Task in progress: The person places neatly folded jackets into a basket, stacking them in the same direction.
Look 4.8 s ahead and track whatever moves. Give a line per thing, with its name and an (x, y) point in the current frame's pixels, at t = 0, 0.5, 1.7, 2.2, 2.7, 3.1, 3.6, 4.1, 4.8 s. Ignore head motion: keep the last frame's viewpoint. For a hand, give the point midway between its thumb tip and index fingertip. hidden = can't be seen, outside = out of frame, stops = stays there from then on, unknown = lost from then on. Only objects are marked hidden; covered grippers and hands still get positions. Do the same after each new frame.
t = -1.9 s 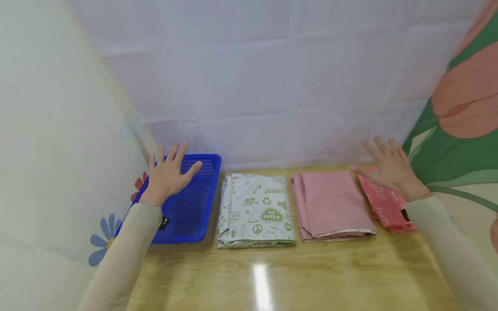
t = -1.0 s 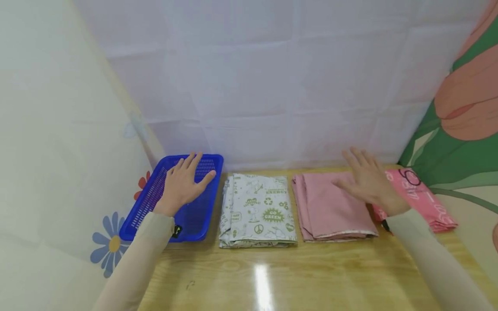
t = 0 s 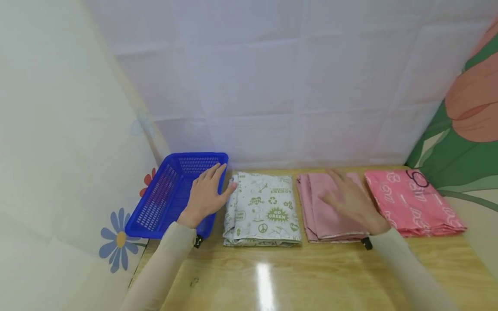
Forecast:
left hand: (222, 174) (230, 180) (243, 189) (242, 192) (239, 196) (237, 198) (236, 199) stops
right hand: (315, 180) (305, 183) (285, 194) (279, 198) (278, 198) (273, 203) stops

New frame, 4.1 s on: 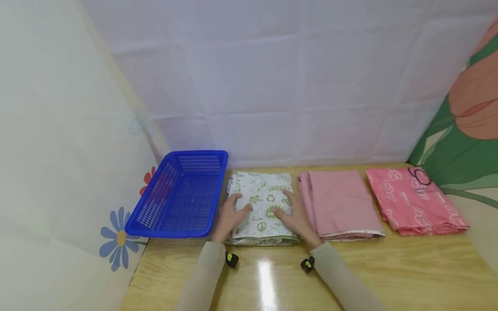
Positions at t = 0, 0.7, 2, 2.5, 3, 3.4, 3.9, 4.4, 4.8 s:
folded white jacket with green print: (262, 207) (262, 208) (260, 195) (252, 187) (240, 183) (228, 182) (214, 179) (200, 181) (193, 183)
left hand: (238, 200) (235, 200) (233, 183) (226, 175) (211, 170) (200, 168) (184, 166) (171, 167) (163, 171)
right hand: (270, 199) (272, 199) (271, 184) (265, 177) (252, 173) (240, 169) (226, 169) (214, 170) (206, 175)

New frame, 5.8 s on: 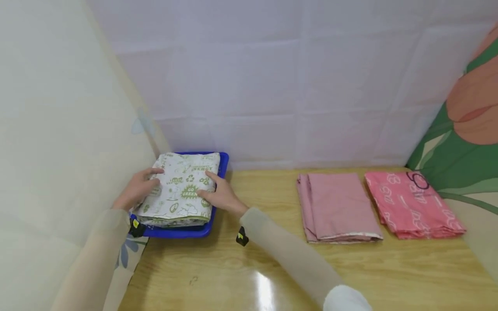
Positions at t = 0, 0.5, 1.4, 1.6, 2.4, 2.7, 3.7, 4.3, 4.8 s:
left hand: (152, 176) (154, 176) (149, 177) (147, 176) (160, 173) (169, 173) (196, 174) (219, 173) (238, 167)
right hand: (192, 181) (191, 182) (194, 181) (193, 179) (201, 179) (210, 177) (243, 175) (267, 173) (287, 167)

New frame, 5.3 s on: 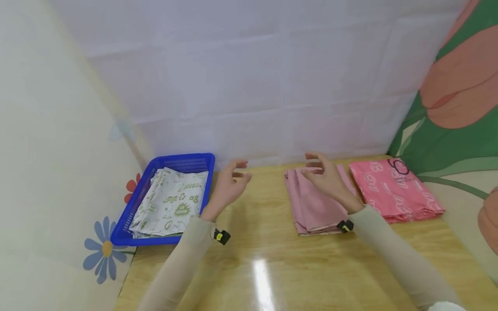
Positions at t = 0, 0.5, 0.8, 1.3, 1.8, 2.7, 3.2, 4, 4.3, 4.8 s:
left hand: (242, 168) (256, 174) (264, 178) (274, 183) (281, 191) (296, 197) (299, 195) (299, 196) (300, 196) (294, 196)
right hand: (297, 162) (314, 166) (323, 166) (333, 170) (339, 178) (334, 190) stops

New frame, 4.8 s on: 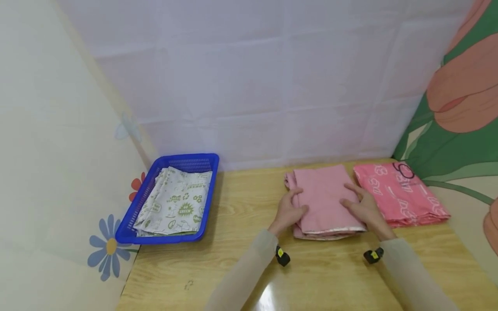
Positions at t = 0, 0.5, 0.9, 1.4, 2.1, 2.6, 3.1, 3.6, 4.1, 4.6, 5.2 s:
folded plain light pink jacket: (324, 200) (318, 200) (311, 200) (304, 198) (293, 194) (281, 189) (259, 183) (236, 179) (217, 178) (193, 180) (180, 184)
left hand: (297, 198) (289, 196) (281, 194) (274, 192) (262, 187) (250, 182) (228, 177) (206, 172) (186, 171) (166, 170) (152, 173)
right hand: (335, 191) (330, 191) (325, 192) (319, 189) (308, 186) (297, 181) (276, 176) (254, 171) (233, 172) (212, 174) (196, 179)

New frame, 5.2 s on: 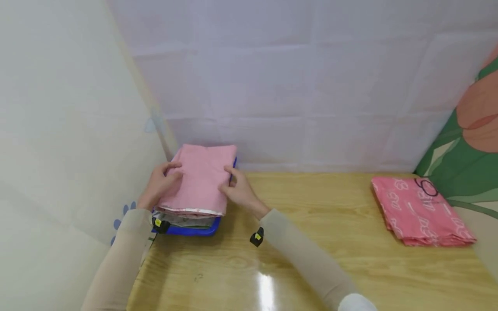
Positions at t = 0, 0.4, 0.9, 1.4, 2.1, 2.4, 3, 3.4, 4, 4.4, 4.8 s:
folded plain light pink jacket: (198, 180) (190, 182) (188, 184) (188, 187) (194, 191) stops
left hand: (173, 168) (165, 168) (162, 170) (160, 174) (164, 174) (167, 174) (179, 175) (191, 173) (214, 174) (238, 174) (260, 172)
right hand: (213, 177) (205, 180) (202, 182) (200, 185) (205, 190) (206, 189) (221, 184) (234, 183) (265, 182) (294, 179) (322, 174)

